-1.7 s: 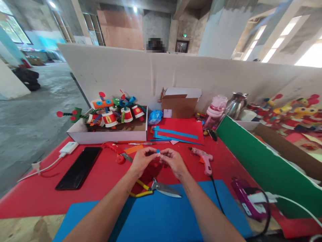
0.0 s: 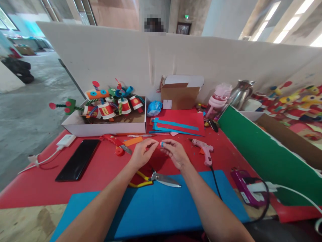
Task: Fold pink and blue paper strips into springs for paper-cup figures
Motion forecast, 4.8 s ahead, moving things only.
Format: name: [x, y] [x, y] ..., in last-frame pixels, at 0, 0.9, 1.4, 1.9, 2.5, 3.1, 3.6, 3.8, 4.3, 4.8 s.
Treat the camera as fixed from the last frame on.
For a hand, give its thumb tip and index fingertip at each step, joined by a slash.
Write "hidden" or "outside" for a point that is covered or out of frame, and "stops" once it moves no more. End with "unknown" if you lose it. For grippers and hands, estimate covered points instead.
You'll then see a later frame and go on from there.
pink and blue paper spring: [162, 145] [159, 145] [159, 145] [157, 144] [163, 144] [176, 135] stops
scissors with red and yellow handles: [152, 177] [152, 177] [152, 177] [152, 177] [152, 177] [154, 177] [150, 148] [154, 149] [156, 147] [157, 147]
left hand: [158, 144]/[160, 145] [159, 145]/[157, 150] [160, 147]/[157, 147] [160, 145]/[157, 147] [151, 138]/[151, 139] [136, 174]/[146, 170] [140, 156]/[141, 155] [144, 157]/[146, 153] [150, 152]/[148, 151] [150, 152]/[147, 151]
right hand: [162, 144]/[164, 142] [160, 146]/[161, 145] [161, 145]/[163, 145] [158, 145]/[159, 144] [162, 142]/[162, 142] [179, 134]/[180, 133] [178, 134]/[178, 132] [176, 135]/[176, 133] [175, 136]/[174, 134] [174, 137]/[173, 135]

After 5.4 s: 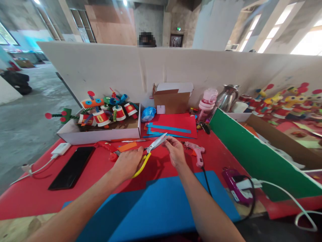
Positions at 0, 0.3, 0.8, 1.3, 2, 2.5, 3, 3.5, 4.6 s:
scissors with red and yellow handles: [148, 151] [148, 150] [148, 151] [143, 145] [148, 151] [148, 151] [148, 151] [147, 151] [112, 166]
left hand: [142, 157]/[141, 156] [142, 156]/[142, 156] [142, 158]/[141, 156] [134, 156]/[137, 151] [141, 157]/[140, 155] [142, 157]/[141, 155] [142, 157]/[140, 156] [142, 157]/[140, 156] [108, 172]/[108, 169]
right hand: [163, 140]/[163, 138] [163, 139]/[163, 138] [163, 139]/[163, 138] [165, 138]/[167, 137] [164, 139]/[166, 137] [164, 140]/[165, 138] [164, 139]/[165, 138] [164, 140]/[165, 137] [177, 136]/[164, 135]

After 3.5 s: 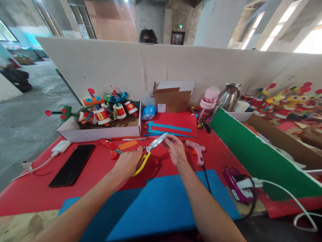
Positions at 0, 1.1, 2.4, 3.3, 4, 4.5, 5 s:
pink and blue paper spring: [166, 138] [165, 143] [158, 142] stops
scissors with red and yellow handles: [147, 150] [113, 164] stops
left hand: [142, 156]/[140, 154] [108, 170]/[108, 167] [159, 145]/[158, 137] [157, 144]/[156, 142] [157, 144]/[156, 142] [157, 145]/[157, 142] [155, 141]/[155, 140]
right hand: [164, 138]/[166, 136] [178, 135]/[165, 134] [158, 142]/[158, 141] [158, 142]/[158, 142] [157, 143]/[157, 143] stops

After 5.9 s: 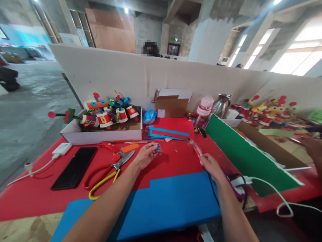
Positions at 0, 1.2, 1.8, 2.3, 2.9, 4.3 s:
pink hot glue gun: [198, 151] [183, 148] stops
right hand: [198, 155]/[200, 158] [183, 153]/[181, 153] [182, 153]/[180, 154] [182, 154]/[180, 158] stops

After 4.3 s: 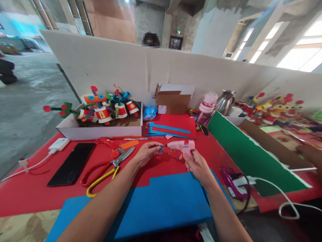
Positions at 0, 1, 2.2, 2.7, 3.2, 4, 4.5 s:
pink and blue paper spring: [161, 149] [161, 150] [158, 141] [155, 139] [158, 143] stops
pink hot glue gun: [184, 147] [184, 147] [203, 147] [203, 150] stops
left hand: [162, 147]/[162, 146] [163, 148]/[163, 146] [158, 142]/[158, 139] [156, 139]/[155, 135] [158, 142]/[159, 139] [153, 145]/[159, 140] [153, 144]/[160, 141]
right hand: [184, 152]/[182, 156] [183, 153]/[184, 157] [201, 152]/[206, 157] [158, 135]/[154, 140] [159, 141]/[158, 142] stops

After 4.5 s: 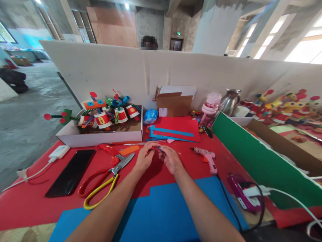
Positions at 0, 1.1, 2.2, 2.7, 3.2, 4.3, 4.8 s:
left hand: [154, 150]/[160, 147] [152, 144]/[154, 142] [154, 145]/[156, 144] [157, 148]/[162, 146] [153, 144]/[156, 141] [157, 150]/[160, 147] [159, 149]/[159, 140]
right hand: [160, 147]/[160, 147] [160, 147]/[163, 145] [160, 147]/[161, 144] [160, 147]/[164, 143] [161, 146]/[164, 143] [162, 157]/[158, 145] [161, 146]/[161, 143]

